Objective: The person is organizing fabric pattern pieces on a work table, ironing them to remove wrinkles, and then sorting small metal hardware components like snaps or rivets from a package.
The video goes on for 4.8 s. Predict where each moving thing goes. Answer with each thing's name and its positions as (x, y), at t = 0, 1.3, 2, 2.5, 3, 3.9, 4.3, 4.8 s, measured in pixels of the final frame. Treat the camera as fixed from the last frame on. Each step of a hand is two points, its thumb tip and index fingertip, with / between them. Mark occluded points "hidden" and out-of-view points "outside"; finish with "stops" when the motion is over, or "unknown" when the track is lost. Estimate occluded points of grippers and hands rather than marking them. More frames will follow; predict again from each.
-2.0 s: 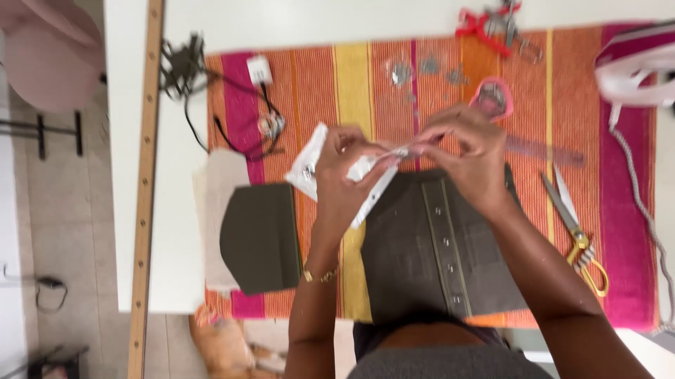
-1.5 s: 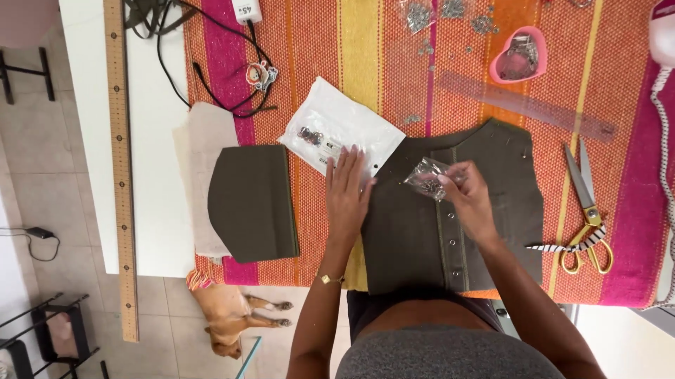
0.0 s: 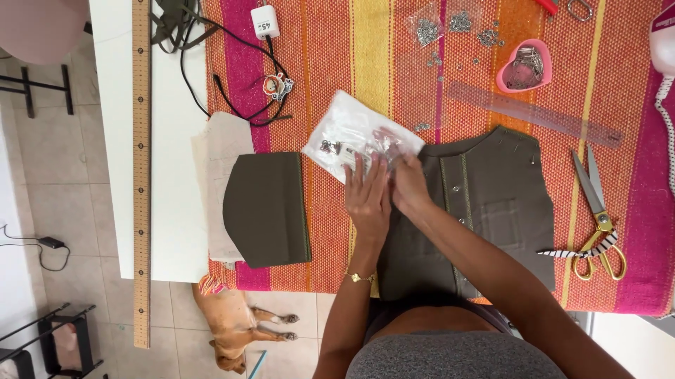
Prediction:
white plastic pouch: (359, 139) (348, 132) (349, 130) (343, 128) stops
small clear bag of snaps: (425, 28) (423, 32) (466, 108) (472, 135) stops
long clear plastic bag: hidden (415, 91) (415, 91) (414, 83) (388, 35) stops
handful of metal snaps: (489, 37) (489, 37) (489, 37) (489, 37) (489, 37) (492, 40) (462, 67) (411, 55)
left hand: (389, 174)/(387, 160) (392, 168)/(364, 141) (376, 171)/(377, 143) (429, 85)/(393, 50) (382, 47)/(378, 26) (448, 22)/(455, 19) (451, 60)/(469, 51) (400, 48)/(410, 32)
right hand: (389, 152)/(380, 149) (416, 27)/(429, 10) (466, 101)/(470, 99) (482, 96)/(486, 80) (487, 58)/(487, 42) (482, 50)/(486, 37) (479, 57)/(478, 44) (491, 68)/(495, 45)

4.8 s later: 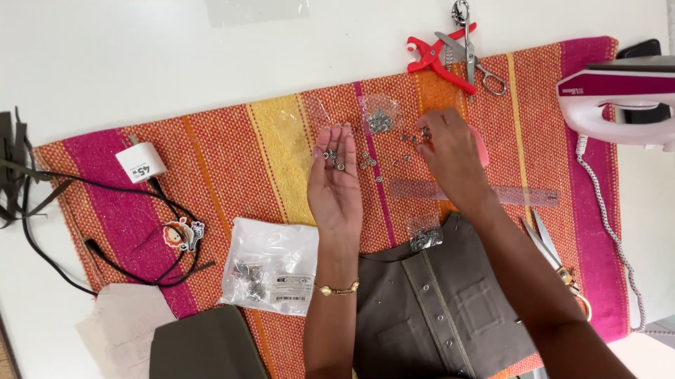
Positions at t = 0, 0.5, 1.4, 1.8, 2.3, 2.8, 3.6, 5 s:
small clear bag of snaps: (380, 119) (380, 119) (380, 119) (380, 119) (380, 119) (380, 119) (374, 119) (389, 172)
handful of metal snaps: (334, 159) (348, 161) (344, 155) (340, 155) (368, 157) (443, 166) hidden (425, 158)
left hand: (320, 152)/(326, 132) (335, 152)/(342, 132) (327, 146)/(339, 119) (323, 144)/(334, 119) (353, 147)/(368, 123) (419, 153)/(419, 121) (384, 131)/(366, 92) (409, 184)/(383, 150)
right hand: (421, 148)/(419, 126) (397, 147)/(396, 139) (413, 163)/(405, 142) (409, 161)/(406, 152) (406, 135)/(397, 125) (457, 148)/(443, 132) (450, 205)/(443, 209) (410, 178)/(404, 168)

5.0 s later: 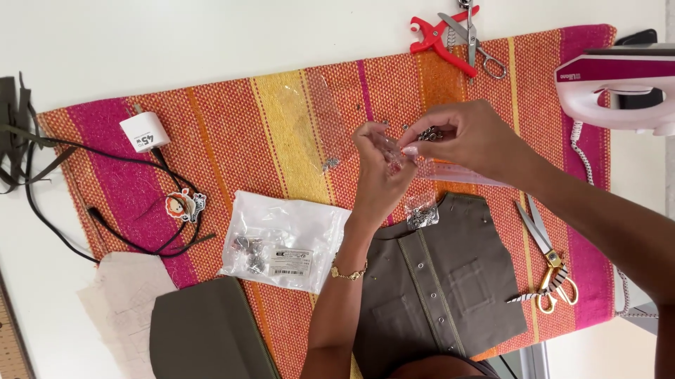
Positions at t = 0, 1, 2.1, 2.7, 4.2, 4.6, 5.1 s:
small clear bag of snaps: (392, 151) (392, 144) (399, 141) (397, 191) (391, 166) (389, 167) (402, 158)
handful of metal snaps: (429, 135) (443, 124) hidden (432, 158) (448, 142) (441, 144) (445, 120)
left hand: (412, 163)/(387, 129) (410, 155)/(383, 111) (393, 146)/(372, 103) (413, 213)/(432, 184) (404, 167)/(403, 156) (407, 172)/(409, 158) (373, 150)/(411, 142)
right hand: (414, 154)/(408, 145) (422, 139)/(412, 125) (421, 144)/(415, 140) (433, 176)/(427, 165) (423, 160)/(413, 152) (417, 168)/(407, 157) (419, 148)/(415, 139)

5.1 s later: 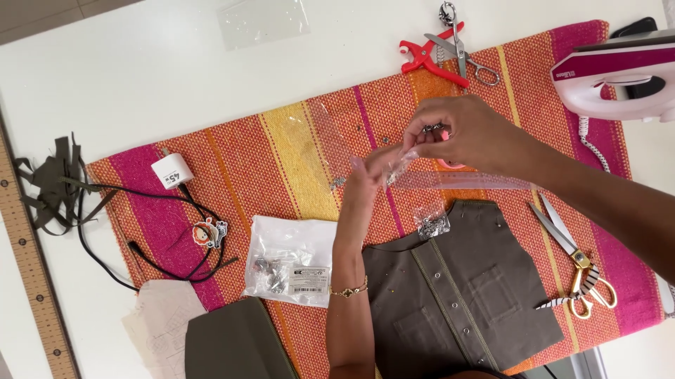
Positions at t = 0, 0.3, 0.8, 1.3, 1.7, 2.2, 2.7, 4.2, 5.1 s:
small clear bag of snaps: (397, 168) (395, 176) (386, 175) (391, 166) (383, 166) (380, 164) (381, 162) (384, 176) (390, 172)
handful of metal snaps: (433, 128) (423, 138) (413, 143) (412, 137) (412, 139) (411, 135) hidden hidden (391, 169)
left hand: (368, 164)/(406, 153) (390, 169)/(390, 154) (382, 162)/(377, 156) (390, 163)/(395, 152) (378, 159)/(384, 149) (370, 158)/(376, 147) (373, 155)/(380, 144) (413, 180)/(412, 164) (415, 174)/(418, 162)
right hand: (412, 157)/(408, 150) (408, 164)/(403, 158) (399, 164)/(396, 160) (400, 158)/(397, 153) (396, 157)/(394, 154) (394, 158)/(391, 153) (396, 160)/(395, 159) (409, 175)/(405, 182) (407, 180)/(397, 167)

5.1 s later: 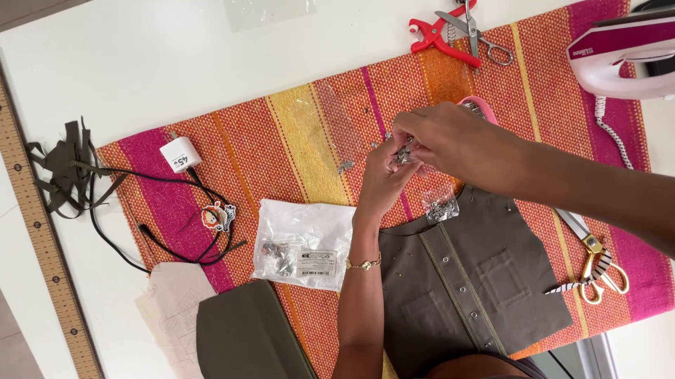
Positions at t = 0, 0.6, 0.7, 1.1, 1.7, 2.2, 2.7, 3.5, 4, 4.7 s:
small clear bag of snaps: (401, 157) (404, 156) (404, 155) (404, 156) (392, 156) (360, 157) (332, 162) (347, 162) (344, 160) (362, 165)
left hand: (427, 159)/(430, 147) (427, 162)/(430, 148) (427, 160)/(430, 148) (423, 155)/(424, 132) (405, 162)/(409, 143) (382, 153)/(381, 140) (359, 158)/(354, 143) (372, 160)/(369, 144) (371, 160)/(368, 145) (389, 166)/(386, 148)
right hand: (419, 165)/(408, 151) (422, 144)/(407, 141) (425, 110)/(413, 110) (432, 134)/(412, 135) (418, 143)/(402, 139) (430, 111)/(422, 107) (410, 132)/(409, 126) (384, 141)/(377, 132) (384, 145)/(376, 132) (372, 164)/(363, 161)

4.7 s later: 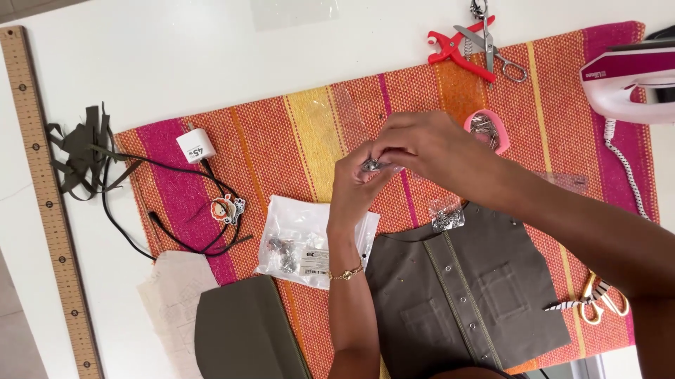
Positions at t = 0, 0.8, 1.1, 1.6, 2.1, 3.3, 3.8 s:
small clear bag of snaps: (373, 165) (425, 173) (463, 211) (517, 264) (543, 332) (385, 301) (376, 305)
left hand: (399, 169)/(398, 150) (445, 181)/(453, 160) (520, 200)/(524, 191) (509, 276)/(511, 264) (524, 339)/(530, 324) (350, 274)/(351, 255) (352, 285)/(355, 275)
right hand: (384, 164)/(375, 161) (434, 185)/(423, 164) (538, 203)/(537, 194) (532, 262)/(538, 253) (546, 333)/(549, 317) (392, 300)/(387, 298) (381, 307)/(376, 304)

